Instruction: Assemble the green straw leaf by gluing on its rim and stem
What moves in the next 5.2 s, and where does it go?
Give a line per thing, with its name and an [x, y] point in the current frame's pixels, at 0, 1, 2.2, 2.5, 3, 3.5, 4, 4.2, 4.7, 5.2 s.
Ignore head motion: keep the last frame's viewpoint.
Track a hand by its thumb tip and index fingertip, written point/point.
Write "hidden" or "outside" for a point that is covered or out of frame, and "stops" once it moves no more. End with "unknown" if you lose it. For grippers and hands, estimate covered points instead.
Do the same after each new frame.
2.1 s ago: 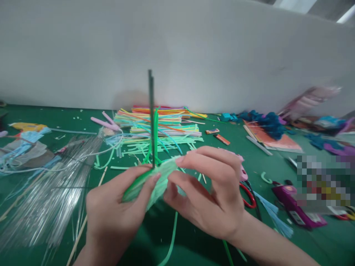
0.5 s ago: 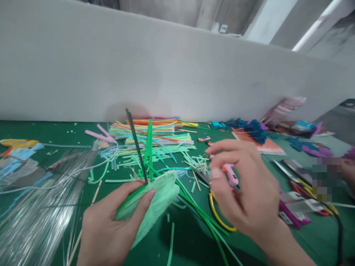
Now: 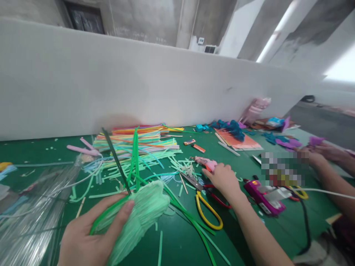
pink hot glue gun: [196, 170] [197, 165] [189, 167] [187, 168] [187, 169] [188, 167] [189, 167] [198, 163] stops
left hand: [131, 202]/[123, 198] [137, 205]/[132, 205] [137, 205]/[133, 206] [136, 207]/[132, 207] [136, 206]/[132, 205] [136, 206]/[132, 204] [135, 206]/[130, 204] [136, 205]/[132, 203] [134, 206]/[130, 204] [135, 205]/[129, 204]

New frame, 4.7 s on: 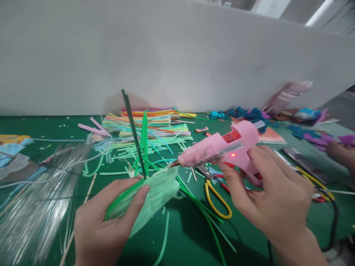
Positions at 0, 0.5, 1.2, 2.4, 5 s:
pink hot glue gun: [224, 149] [223, 149] [222, 148] [215, 153] [219, 154]

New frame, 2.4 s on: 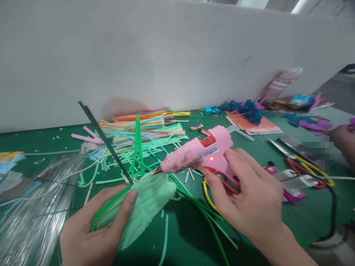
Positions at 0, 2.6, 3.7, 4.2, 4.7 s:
light green pipe-cleaner leaf with dark wire stem: [139, 205] hidden hidden [121, 210] [122, 208]
pink hot glue gun: [203, 152] [208, 152] [219, 152] stops
long bright green pipe cleaner: [187, 196] [187, 196] [179, 184] [174, 170] [183, 168]
right hand: [208, 166]/[213, 155] [216, 164]/[219, 158] [148, 170]/[147, 164] [154, 175]/[144, 178] [149, 180]/[142, 186]

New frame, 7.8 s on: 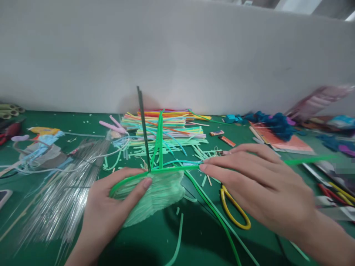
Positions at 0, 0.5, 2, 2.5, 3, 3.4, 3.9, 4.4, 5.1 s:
long bright green pipe cleaner: [233, 164] [216, 148] [223, 152] [198, 168] [195, 166] [192, 166] [195, 165] [194, 162] [192, 163]
left hand: [150, 179]/[145, 176] [151, 178]/[145, 176] [145, 188]/[159, 181] [145, 184]/[143, 162] [146, 185]/[143, 165] [145, 187]/[143, 164] [146, 187]/[143, 163] [147, 187]/[142, 161] [145, 185]/[154, 172]
right hand: [219, 171]/[204, 172] [210, 151]/[197, 158] [213, 160]/[200, 162] [185, 178]/[177, 170] [167, 175]/[165, 181] [163, 178]/[164, 182] [161, 177]/[163, 183] [169, 169]/[172, 169] [185, 171]/[166, 162]

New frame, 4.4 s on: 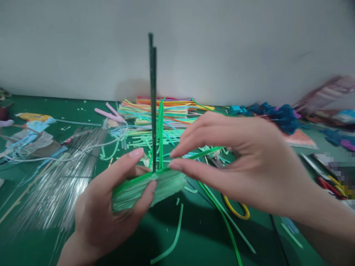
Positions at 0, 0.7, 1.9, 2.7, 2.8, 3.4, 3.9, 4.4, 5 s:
long bright green pipe cleaner: [205, 153] [199, 153] [208, 162] [214, 158] [213, 157] [209, 159] [210, 157] [206, 161] [206, 156]
left hand: [147, 179]/[141, 151] [145, 177]/[155, 163] [145, 181]/[159, 176] [149, 171]/[137, 142] [151, 172]/[138, 144] [150, 172]/[138, 144] stops
right hand: [174, 160]/[177, 160] [191, 163]/[169, 152] [205, 166]/[192, 169] [190, 174]/[171, 169] [184, 174]/[166, 172] [176, 177]/[163, 175] [176, 174]/[167, 176] [176, 179]/[162, 177] [176, 241]/[211, 239]

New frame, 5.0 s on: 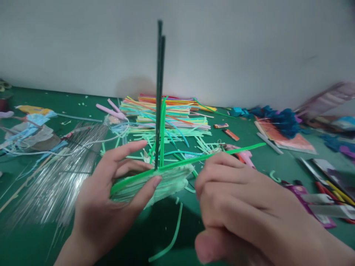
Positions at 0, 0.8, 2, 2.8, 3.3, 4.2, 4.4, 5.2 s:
light green pipe-cleaner leaf with dark wire stem: [155, 185] [154, 184] [156, 186] [165, 215] [165, 213] stops
long bright green pipe cleaner: [211, 156] [203, 160] [206, 157] [250, 223] hidden hidden [187, 211] [242, 213]
left hand: [152, 172]/[144, 142] [151, 177]/[143, 146] [153, 177]/[144, 147] [156, 204]/[159, 167] unknown
right hand: [180, 240]/[214, 239] [176, 169]/[177, 171] [205, 151]/[209, 138] [198, 208]/[181, 197] [186, 142]/[199, 164] [180, 227]/[174, 206] [177, 213]/[176, 207] [176, 181]/[187, 178]

